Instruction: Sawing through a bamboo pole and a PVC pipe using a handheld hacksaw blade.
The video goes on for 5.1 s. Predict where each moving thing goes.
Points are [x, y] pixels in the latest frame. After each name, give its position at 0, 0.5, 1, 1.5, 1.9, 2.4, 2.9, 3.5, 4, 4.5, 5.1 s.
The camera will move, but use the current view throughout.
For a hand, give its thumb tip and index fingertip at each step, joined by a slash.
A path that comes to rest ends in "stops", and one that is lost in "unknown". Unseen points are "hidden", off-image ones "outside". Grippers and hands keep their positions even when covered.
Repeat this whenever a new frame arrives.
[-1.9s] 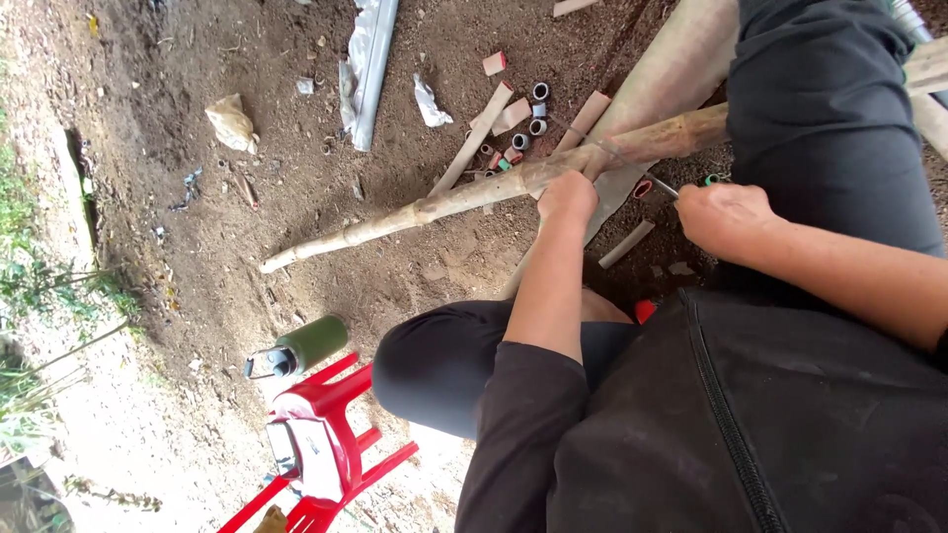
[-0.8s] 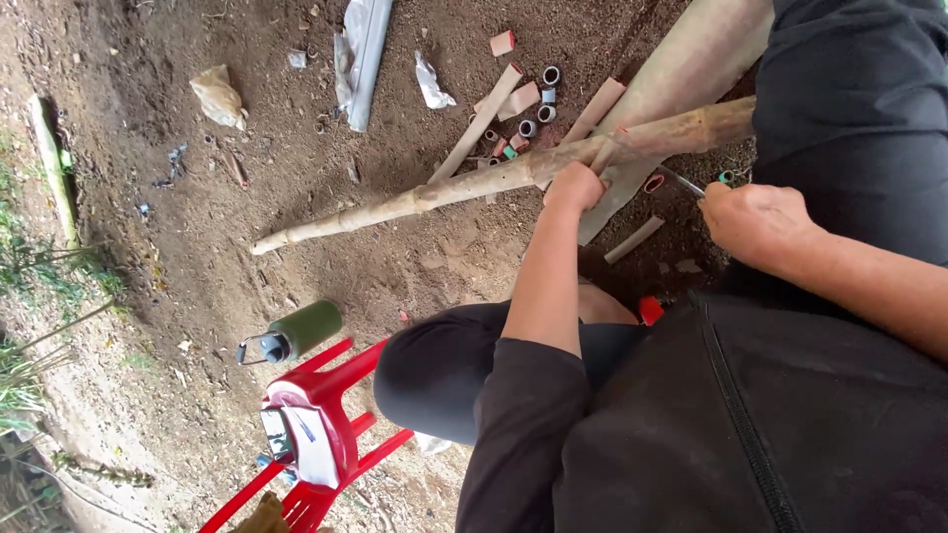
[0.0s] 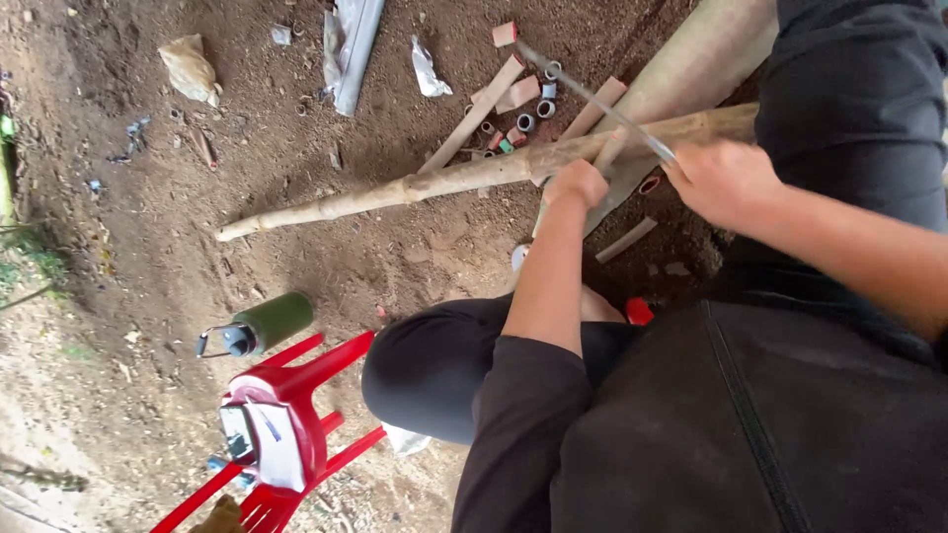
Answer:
hacksaw blade: [597, 102] [650, 157] [597, 73] [652, 132] [653, 143] [594, 110] [634, 132] [636, 126] [632, 138] [568, 90] [639, 133]
right hand: [670, 160]/[699, 170] [725, 216]/[745, 218] [646, 141]/[659, 152] [731, 202]/[760, 206] [739, 208]/[766, 211] [642, 135]/[660, 140] [719, 193]/[746, 195] [713, 190]/[738, 191] [716, 189]/[740, 191] [626, 135]/[643, 145] [720, 188]/[743, 190]

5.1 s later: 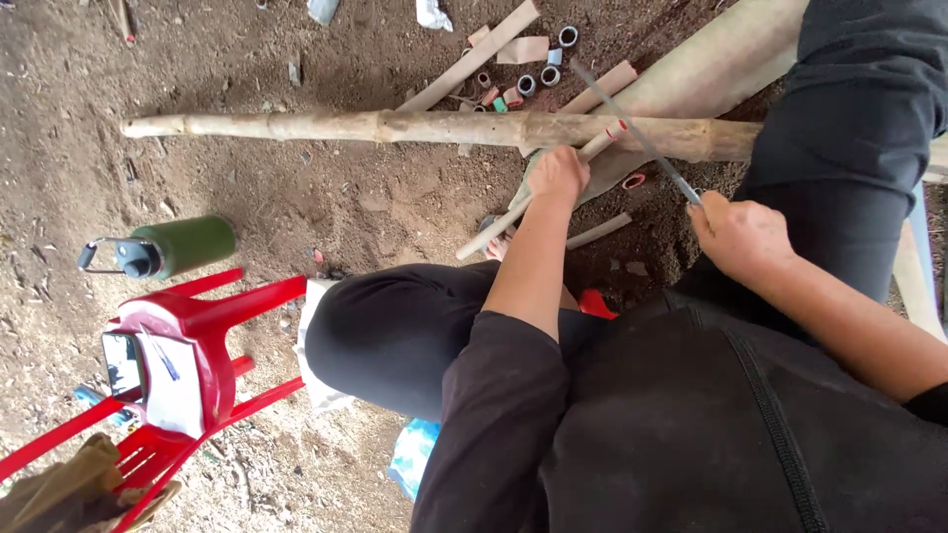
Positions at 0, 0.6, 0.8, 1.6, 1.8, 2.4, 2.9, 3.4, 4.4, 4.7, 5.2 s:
hacksaw blade: [637, 135] [628, 139] [630, 145] [614, 133] [630, 101] [647, 99] [664, 88] [657, 88] [623, 141] [640, 156] [600, 77]
beige pipe with red inside: [542, 190] [545, 189] [536, 191] [536, 185] [542, 187] [536, 187] [442, 94] [553, 114] [552, 201] stops
left hand: [579, 164]/[568, 171] [584, 168]/[572, 172] [586, 163]/[566, 163] [594, 156]/[563, 157] [597, 165]/[571, 163] [580, 169]/[547, 163] outside [611, 79]/[572, 100] [617, 163]/[585, 179] [613, 165]/[589, 178] [601, 162]/[593, 167]
right hand: [697, 210]/[716, 217] [694, 214]/[713, 220] [693, 214]/[708, 221] [646, 175]/[657, 185] [678, 202]/[691, 208] [676, 190]/[682, 198] [688, 181]/[690, 180] [687, 182]/[693, 189] [685, 208]/[704, 215] [686, 214]/[704, 220] [645, 161]/[667, 169]

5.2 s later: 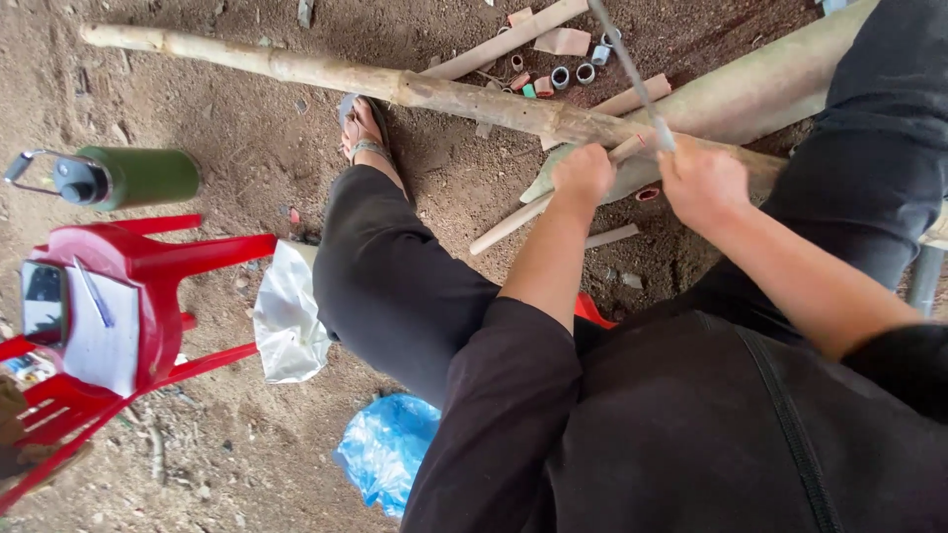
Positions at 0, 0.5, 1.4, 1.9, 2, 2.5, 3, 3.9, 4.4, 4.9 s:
hacksaw blade: [631, 71] [663, 142] [663, 187] [669, 199] [650, 181] [649, 135] [660, 166] [667, 150] [656, 159] [664, 114]
left hand: [613, 159]/[602, 165] [607, 157]/[599, 173] [597, 153]/[593, 163] [594, 168]/[587, 175] [596, 168]/[589, 176] [613, 165]/[600, 176] [617, 156]/[594, 174] [617, 153]/[603, 169] [608, 153]/[599, 170] [611, 159]/[608, 171]
right hand: [662, 164]/[682, 175] [706, 223]/[724, 233] [693, 251]/[701, 256] [696, 234]/[703, 250] [680, 220]/[685, 230] [697, 216]/[716, 225] [708, 242]/[723, 251] [705, 232]/[723, 239] [699, 239]/[712, 244] [693, 190]/[710, 197]

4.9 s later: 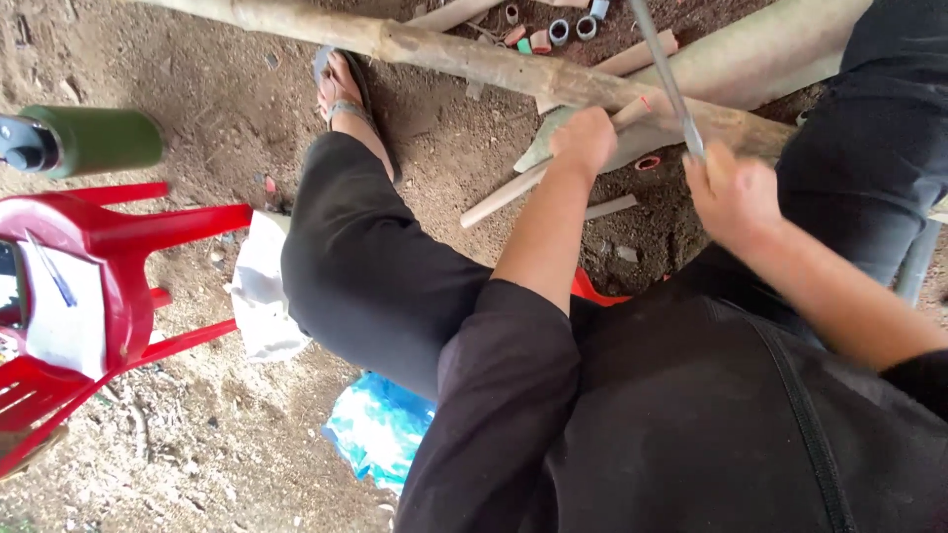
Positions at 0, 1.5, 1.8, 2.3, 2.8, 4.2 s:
hacksaw blade: [667, 77] [664, 119] [660, 128] [650, 31] [653, 117] [648, 82]
left hand: [607, 126]/[604, 139] [596, 131]/[595, 135] [594, 128]/[593, 131] [596, 122]/[595, 127] [595, 128]/[595, 138] [604, 133]/[587, 129]
right hand: [694, 160]/[710, 166] [699, 209]/[725, 221] [697, 220]/[722, 232] [654, 126]/[672, 140] [690, 216]/[714, 227] [679, 181]/[698, 190]

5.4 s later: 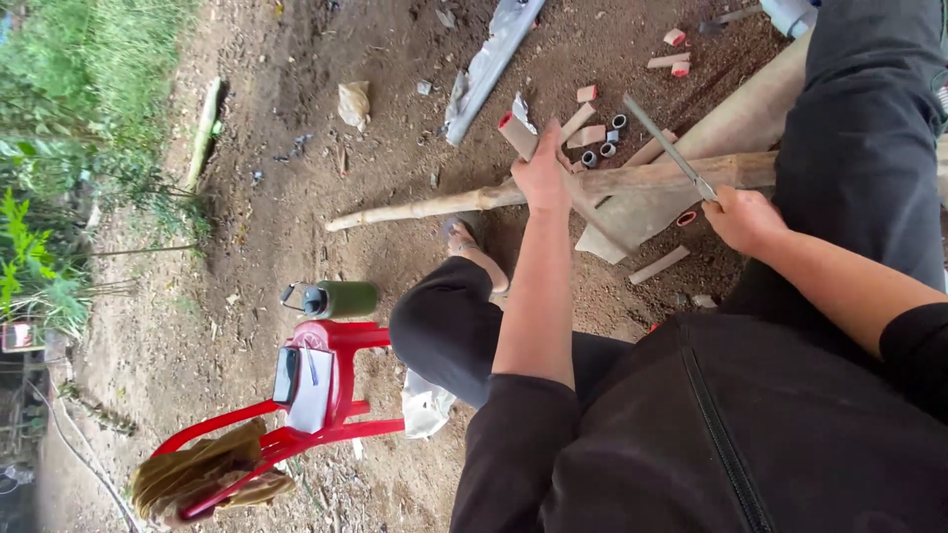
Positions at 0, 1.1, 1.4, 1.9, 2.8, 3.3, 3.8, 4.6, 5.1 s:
hacksaw blade: [670, 148] [667, 167] [664, 173] [656, 175] [651, 173] [651, 173] [649, 171] [623, 192] [644, 207]
beige pipe with red inside: [563, 181] [479, 133] [493, 122] [473, 156] [497, 117] [490, 142] [481, 163] [501, 188] [574, 198]
left hand: [549, 124]/[552, 146] [525, 116]/[516, 106] [518, 124]/[513, 92] [512, 151]/[506, 134] [506, 108]/[504, 102] [505, 95]/[497, 102] [493, 168]/[491, 159] [508, 194]/[504, 191] [488, 154]/[482, 138]
right hand: [709, 207]/[724, 211] [722, 225]/[735, 229] [727, 236]/[742, 240] [722, 234]/[737, 239] [718, 235]/[733, 240] [714, 233]/[729, 239] [713, 234]/[725, 241] [687, 241]/[690, 259] [687, 248]/[688, 268]

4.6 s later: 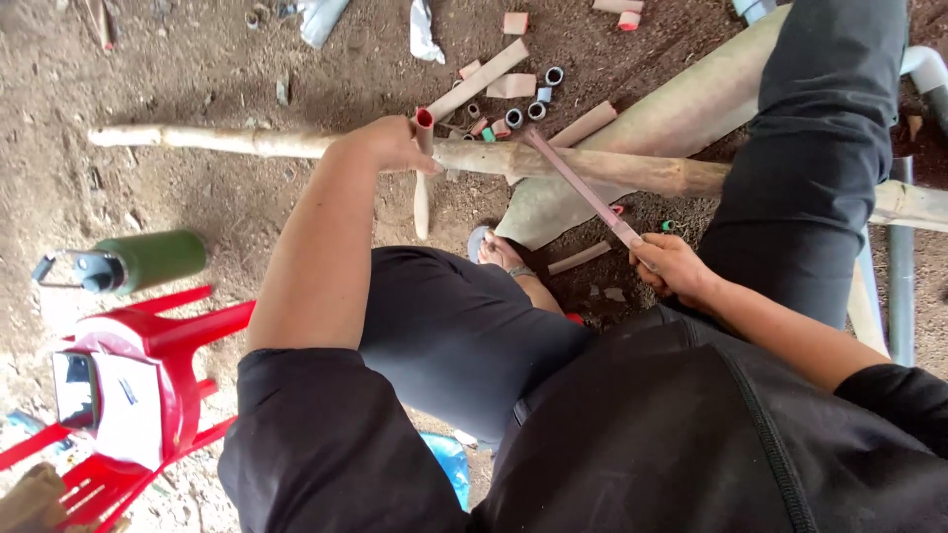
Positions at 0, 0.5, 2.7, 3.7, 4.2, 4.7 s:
hacksaw blade: [584, 190] [605, 206] [615, 180] stops
beige pipe with red inside: [424, 172] [522, 200] stops
long dark grey pipe assembly: hidden hidden [945, 400] outside outside [939, 359]
left hand: [431, 175]/[419, 160] [404, 119]/[388, 81] [290, 107]/[266, 80] [254, 93]/[237, 71] unknown
right hand: [634, 242]/[635, 262] [629, 246]/[627, 267] outside unknown

